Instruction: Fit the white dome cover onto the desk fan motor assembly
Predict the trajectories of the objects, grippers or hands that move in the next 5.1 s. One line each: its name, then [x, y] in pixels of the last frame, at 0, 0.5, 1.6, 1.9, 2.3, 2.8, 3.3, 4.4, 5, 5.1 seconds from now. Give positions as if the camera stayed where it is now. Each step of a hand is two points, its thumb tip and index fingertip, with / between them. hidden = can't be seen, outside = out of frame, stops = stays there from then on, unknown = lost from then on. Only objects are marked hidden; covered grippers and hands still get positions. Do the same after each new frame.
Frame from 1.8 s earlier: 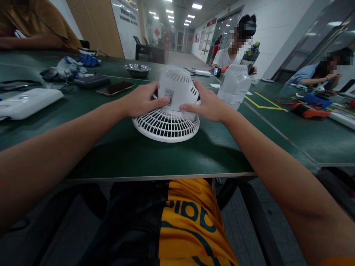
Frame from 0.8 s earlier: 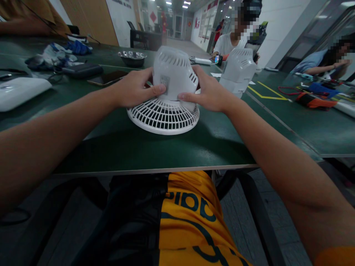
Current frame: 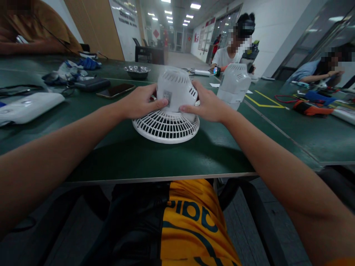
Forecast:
white dome cover: [176, 89] [176, 91] [206, 63] [202, 63] [201, 65] [200, 66] stops
left hand: [169, 103]/[168, 93] [170, 113]/[169, 91] stops
right hand: [180, 110]/[183, 85] [180, 112]/[183, 80] [223, 59]/[197, 73] [221, 59]/[195, 72] [221, 59]/[196, 70] [220, 60]/[197, 72] [220, 60]/[196, 71] [217, 61]/[195, 73] stops

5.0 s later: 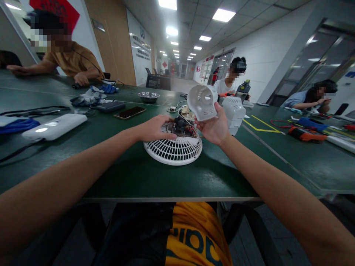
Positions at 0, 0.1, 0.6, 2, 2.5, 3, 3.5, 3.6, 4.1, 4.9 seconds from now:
white dome cover: [202, 103] [202, 103] [202, 103] [190, 105] [187, 108] [185, 112] [182, 117] stops
left hand: [177, 137]/[176, 123] [177, 137]/[176, 123] [177, 137]/[175, 122] [177, 137]/[176, 122] [178, 137]/[179, 122] [178, 137]/[180, 122] [176, 138]/[177, 119] [175, 138]/[176, 117] [176, 135]/[177, 115] [177, 135]/[177, 119]
right hand: [216, 101]/[199, 107] [216, 102]/[200, 106] [216, 101]/[198, 108] [197, 113]/[192, 112] [193, 118]/[190, 110] [190, 125]/[190, 112] [186, 129]/[188, 111] [185, 130]/[188, 112] [185, 131]/[188, 111] [186, 132]/[191, 113]

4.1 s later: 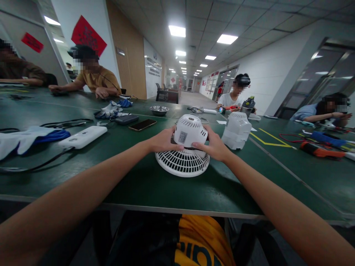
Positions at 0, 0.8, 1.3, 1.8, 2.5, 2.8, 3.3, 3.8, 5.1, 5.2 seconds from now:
left hand: [185, 148]/[185, 129] [186, 147]/[185, 133] [186, 146]/[185, 134] [186, 145]/[184, 135] stops
right hand: [193, 144]/[196, 126] [194, 146]/[198, 128] [194, 145]/[198, 130] [196, 143]/[196, 134] [197, 146]/[197, 126] stops

